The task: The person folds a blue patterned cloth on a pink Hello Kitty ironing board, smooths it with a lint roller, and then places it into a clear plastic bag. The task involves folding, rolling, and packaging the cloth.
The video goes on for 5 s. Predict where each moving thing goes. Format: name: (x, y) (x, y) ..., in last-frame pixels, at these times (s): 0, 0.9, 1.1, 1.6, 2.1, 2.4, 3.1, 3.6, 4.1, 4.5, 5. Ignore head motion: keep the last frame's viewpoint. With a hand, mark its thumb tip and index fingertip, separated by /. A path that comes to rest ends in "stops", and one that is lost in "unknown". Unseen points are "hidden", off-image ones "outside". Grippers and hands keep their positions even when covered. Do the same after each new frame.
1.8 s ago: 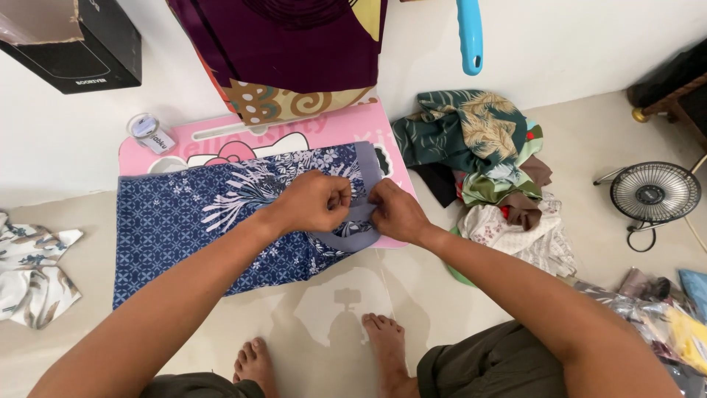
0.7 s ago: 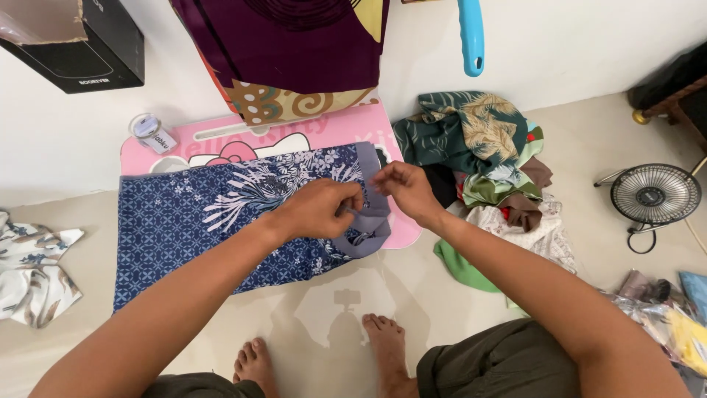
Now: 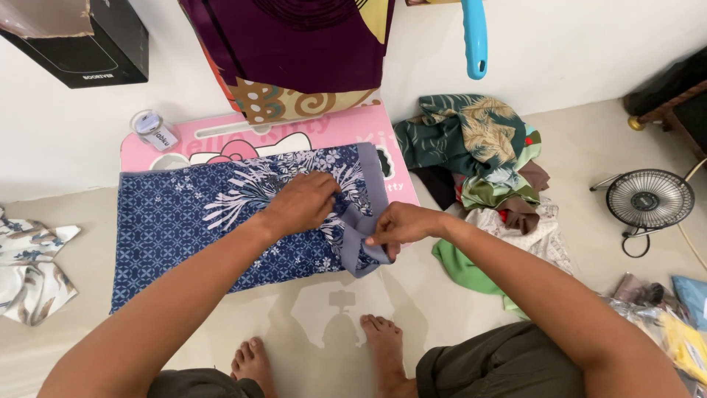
blue floral patterned cloth: (247, 224) (252, 223) (249, 223) (249, 221) (249, 222) (248, 221) (255, 224) (267, 225) (264, 228) (257, 223) (246, 223)
left hand: (334, 201)/(333, 195) (346, 248)/(328, 250) (335, 226)/(337, 192) (311, 204)/(316, 195) (316, 189)/(316, 179) (313, 176)/(322, 162) (277, 183)/(285, 158) (166, 186)/(166, 176) (155, 188)/(146, 181) (131, 197)/(116, 183) (203, 297)/(180, 240)
right hand: (368, 244)/(381, 248) (364, 150)/(365, 152) (346, 187)/(345, 170) (375, 217)/(362, 212) (388, 244)/(382, 239) (395, 248)/(396, 245) (362, 180)/(371, 171) (361, 182)/(352, 159) (364, 180)/(361, 152) (366, 181)/(380, 140) (331, 284)/(315, 228)

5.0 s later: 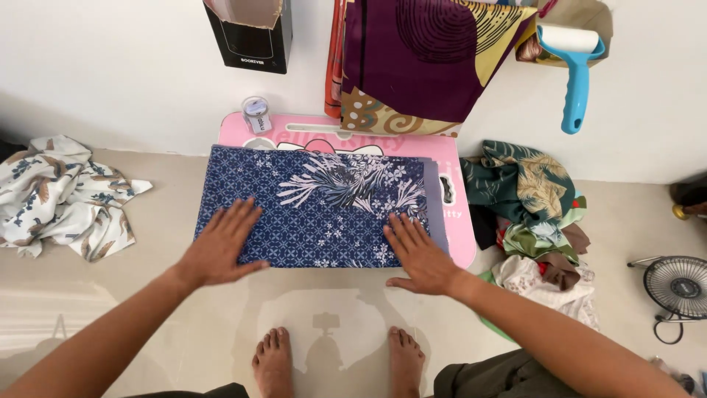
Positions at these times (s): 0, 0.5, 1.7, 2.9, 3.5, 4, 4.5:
blue floral patterned cloth: (323, 209) (318, 219) (344, 132) (344, 201) (345, 201) (334, 209) (334, 209)
left hand: (271, 266)/(262, 210) (207, 277)/(234, 258) (156, 107)/(153, 95) (346, 238)/(346, 202) (284, 199)/(267, 176) (260, 209)/(241, 186) unknown
right hand: (385, 284)/(382, 228) (420, 257)/(402, 234) (522, 122)/(522, 110) (357, 226)/(353, 195) (409, 179)/(421, 154) (459, 206)/(467, 201) (572, 101)/(607, 84)

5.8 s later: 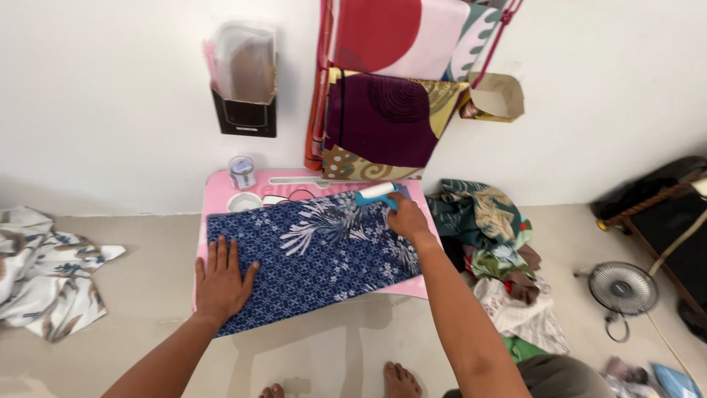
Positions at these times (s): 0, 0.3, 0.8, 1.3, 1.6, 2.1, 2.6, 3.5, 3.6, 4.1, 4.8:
blue-handled lint roller: (386, 199) (403, 234) (378, 263) (361, 233) (356, 293) (303, 220) (300, 306) (248, 303) (233, 272) (262, 309) (430, 249)
left hand: (257, 264)/(235, 246) (252, 264)/(237, 245) (245, 262)/(228, 243) (243, 263)/(229, 243) (243, 264)/(225, 238) (243, 266)/(225, 240) (230, 260)/(217, 237) (188, 238)/(184, 234) (185, 237)/(181, 232) (219, 254)/(213, 230) (250, 296)/(234, 254)
right hand: (394, 212)/(389, 198) (412, 253)/(407, 234) (386, 281)/(380, 262) (367, 252)/(365, 233) (368, 314)/(364, 288) (309, 233)/(307, 217) (312, 324)/(308, 300) (261, 318)/(254, 299) (245, 288)/(239, 272) (272, 325)/(268, 300) (446, 247)/(434, 237)

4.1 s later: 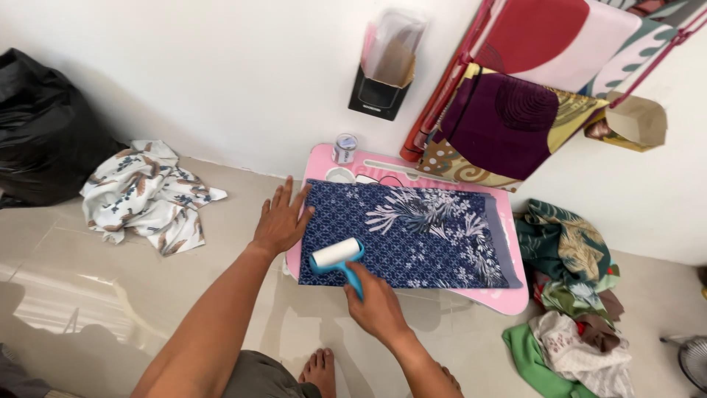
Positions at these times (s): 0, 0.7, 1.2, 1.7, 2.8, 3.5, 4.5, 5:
blue-handled lint roller: (342, 265) (506, 256) (362, 219) (466, 199) (502, 250) (661, 168) (633, 145) (633, 145)
left hand: (312, 209)/(308, 188) (325, 255)/(318, 214) (314, 226)/(309, 208) (312, 227)/(308, 207) (326, 247)/(324, 221) (317, 231)/(314, 208) (321, 269)/(295, 298) (312, 266)/(312, 283)
right hand: (348, 282)/(346, 260) (524, 259)/(512, 246) (384, 220)/(370, 211) (485, 202)/(469, 191) (525, 256)/(507, 244) (659, 199)/(666, 180) (606, 201)/(642, 183) (364, 318)/(359, 279)

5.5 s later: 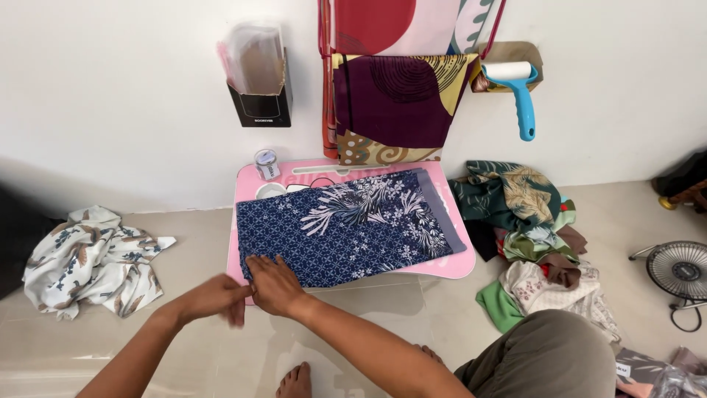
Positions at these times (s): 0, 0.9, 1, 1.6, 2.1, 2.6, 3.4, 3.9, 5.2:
blue floral patterned cloth: (346, 230) (354, 226) (355, 226) (386, 220) (376, 218) (377, 217) (384, 220) stops
left hand: (254, 286)/(246, 315) (399, 286)/(386, 247) (402, 286)/(383, 245) (390, 287)/(382, 262) (369, 282)/(360, 265) (373, 280)/(362, 270) (379, 282)/(369, 275) (380, 282)/(365, 277) (432, 276)/(422, 239)
right hand: (253, 287)/(245, 259) (270, 231)/(260, 228) (275, 226)/(266, 228) (438, 224)/(435, 218) (406, 213)/(400, 202) (409, 225)/(407, 213) (433, 244)/(432, 233) (426, 242)/(427, 228) (428, 245)/(426, 228)

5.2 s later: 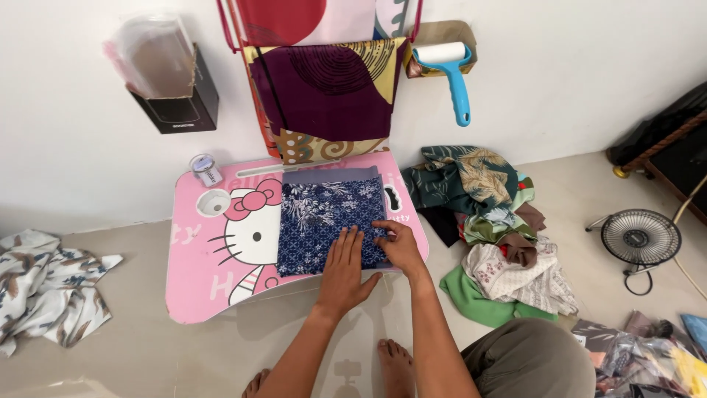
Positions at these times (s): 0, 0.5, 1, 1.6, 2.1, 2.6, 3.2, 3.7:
left hand: (377, 272)/(362, 235) (368, 248)/(365, 222) (385, 263)/(383, 235) (324, 251)/(308, 228) (317, 229)/(308, 210) (313, 222)/(298, 202) (309, 223)/(284, 213) (325, 294)/(321, 252)
right hand: (375, 239)/(372, 222) (360, 203)/(363, 192) (373, 207)/(375, 188) (338, 224)/(357, 205) (312, 214)/(317, 194) (340, 197)/(361, 180) (413, 138)/(412, 141) (454, 93)/(470, 64)

